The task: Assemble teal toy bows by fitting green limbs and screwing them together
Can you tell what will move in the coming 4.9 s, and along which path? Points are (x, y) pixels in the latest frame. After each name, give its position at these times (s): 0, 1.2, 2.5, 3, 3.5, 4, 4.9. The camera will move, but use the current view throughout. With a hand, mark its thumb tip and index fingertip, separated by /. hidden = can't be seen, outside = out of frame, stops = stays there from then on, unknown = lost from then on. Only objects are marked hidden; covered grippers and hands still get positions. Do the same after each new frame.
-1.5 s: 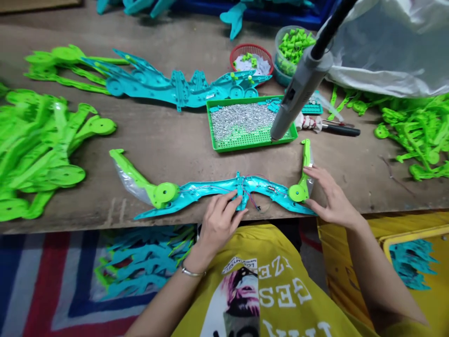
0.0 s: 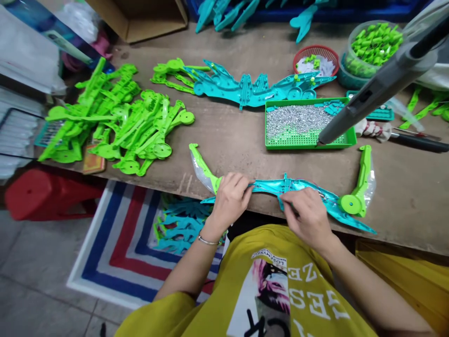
teal bow half with wiring: (286, 189) (278, 187) (285, 190) (288, 192) (293, 190) stops
thin red and black wire: (270, 186) (257, 182) (300, 188) (296, 202) (296, 207) (303, 194) (302, 194)
left hand: (252, 185)/(253, 184) (232, 191)/(242, 177) (253, 201)/(254, 183) (281, 194)/(289, 186) (301, 182)/(305, 176) (291, 186)/(301, 181) (285, 191)/(315, 183)
right hand: (286, 203)/(281, 202) (264, 185)/(262, 187) (306, 196)/(297, 193) (299, 214)/(301, 214) (301, 211)/(299, 210) (303, 207)/(302, 198) (306, 203)/(301, 193)

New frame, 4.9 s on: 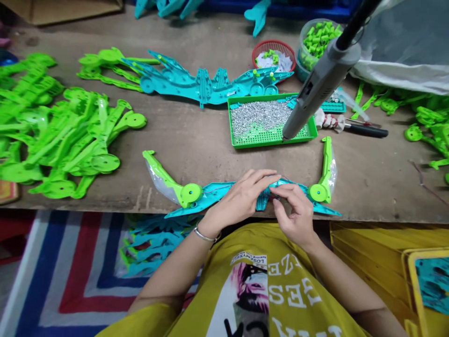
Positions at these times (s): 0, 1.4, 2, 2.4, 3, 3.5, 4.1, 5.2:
thin red and black wire: (272, 192) (273, 187) (274, 186) (273, 184) (271, 182) (273, 181) (281, 187) (281, 187)
left hand: (256, 191)/(283, 180) (270, 200)/(268, 195) (260, 179)/(279, 165) (263, 184)/(275, 180) (265, 188)/(276, 177) (272, 190)/(270, 187) stops
right hand: (277, 200)/(270, 191) (281, 197)/(287, 188) (280, 195)/(276, 191) (286, 187)/(276, 188) (274, 178)/(272, 180) (277, 179)/(274, 175) (303, 192)/(295, 187) (295, 193)/(294, 186)

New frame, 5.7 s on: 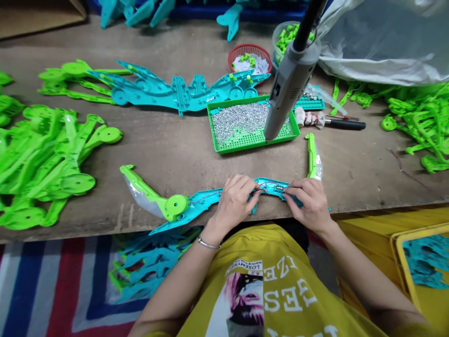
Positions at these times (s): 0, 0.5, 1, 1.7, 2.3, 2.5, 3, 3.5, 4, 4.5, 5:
teal bow half with wiring: (257, 189) (256, 189) (245, 190) stops
thin red and black wire: (270, 188) (268, 188) (258, 184) (260, 182) (258, 184) (261, 186) stops
left hand: (259, 190)/(258, 192) (259, 190)/(258, 192) (257, 190)/(256, 196) (253, 198)/(262, 189) (258, 198)/(261, 191) (261, 192)/(260, 194) (260, 189)/(260, 189) (262, 187)/(259, 191) (256, 186)/(260, 187) (255, 189)/(258, 189) (258, 190)/(259, 189)
right hand: (287, 195)/(286, 194) (278, 198)/(277, 190) (260, 185)/(256, 184) (262, 185)/(259, 180) (264, 184)/(262, 184) (268, 183)/(265, 186) (268, 189)/(261, 187) (272, 188)/(269, 172) (278, 188)/(261, 180) (265, 190)/(264, 184) (270, 189)/(263, 186)

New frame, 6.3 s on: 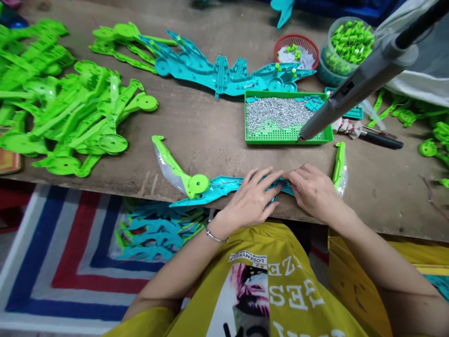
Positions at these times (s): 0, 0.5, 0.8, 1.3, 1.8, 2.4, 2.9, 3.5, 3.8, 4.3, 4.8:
thin red and black wire: (284, 180) (282, 179) (279, 180) (277, 179) (275, 176) (276, 180) stops
left hand: (277, 203)/(281, 190) (280, 208)/(280, 188) (279, 211)/(279, 188) (278, 213)/(278, 188) (278, 213)/(278, 188) (277, 212)/(278, 187) (277, 212)/(278, 187) (277, 209)/(278, 188) stops
right hand: (293, 183)/(284, 182) (291, 184)/(280, 183) (285, 180)/(282, 183) (282, 179)/(281, 180) (276, 173)/(278, 173) (282, 181)/(275, 182) (283, 180)/(276, 184) (284, 182)/(274, 184) (286, 184)/(275, 188) (278, 180)/(274, 180) (288, 181)/(278, 171)

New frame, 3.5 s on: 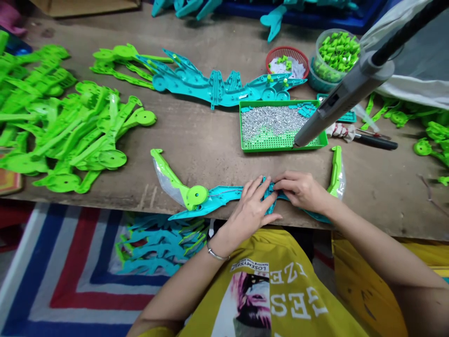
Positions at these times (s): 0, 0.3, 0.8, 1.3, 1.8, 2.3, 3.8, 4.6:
thin red and black wire: (274, 186) (275, 187) (275, 186) (277, 187) (276, 186) (275, 187) (278, 187) (282, 183)
left hand: (277, 216)/(277, 194) (278, 215)/(277, 193) (277, 214)/(277, 195) (276, 214)/(279, 193) (277, 213)/(279, 193) (278, 212)/(278, 193) (276, 216)/(277, 194) (278, 205)/(280, 188)
right hand: (283, 188)/(272, 191) (285, 190)/(274, 194) (276, 187)/(273, 186) (286, 187)/(276, 178) (284, 192)/(275, 179) (281, 191)/(275, 181) (289, 186)/(283, 187) (314, 184)/(309, 184)

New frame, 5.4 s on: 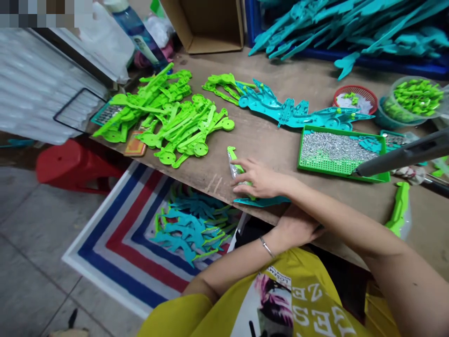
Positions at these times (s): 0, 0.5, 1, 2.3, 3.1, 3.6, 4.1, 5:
teal bow half with wiring: (284, 199) (304, 197) (320, 205) (315, 205) (318, 214) (319, 211) (310, 207) (303, 208)
teal bow cover shell: (286, 112) (286, 112) (286, 112) (282, 102) (346, 211) (355, 210) (336, 201) (323, 206)
green bow limb with clear blade: (235, 166) (251, 159) (251, 169) stops
green bow limb with clear blade: (400, 212) (400, 212) (403, 219) (413, 213) stops
left hand: (326, 230)/(324, 209) (323, 219)/(328, 199) (323, 224)/(329, 208) (327, 233)/(329, 212) (323, 225)/(318, 213) (326, 226)/(330, 211) (325, 226)/(323, 213) (329, 231)/(321, 215)
right hand: (237, 188)/(235, 184) (246, 171)/(244, 170) (398, 201)/(389, 190) (292, 107)/(289, 100) (375, 232)/(362, 201) (369, 229)/(349, 194) (352, 217)/(338, 187) (333, 218)/(324, 196)

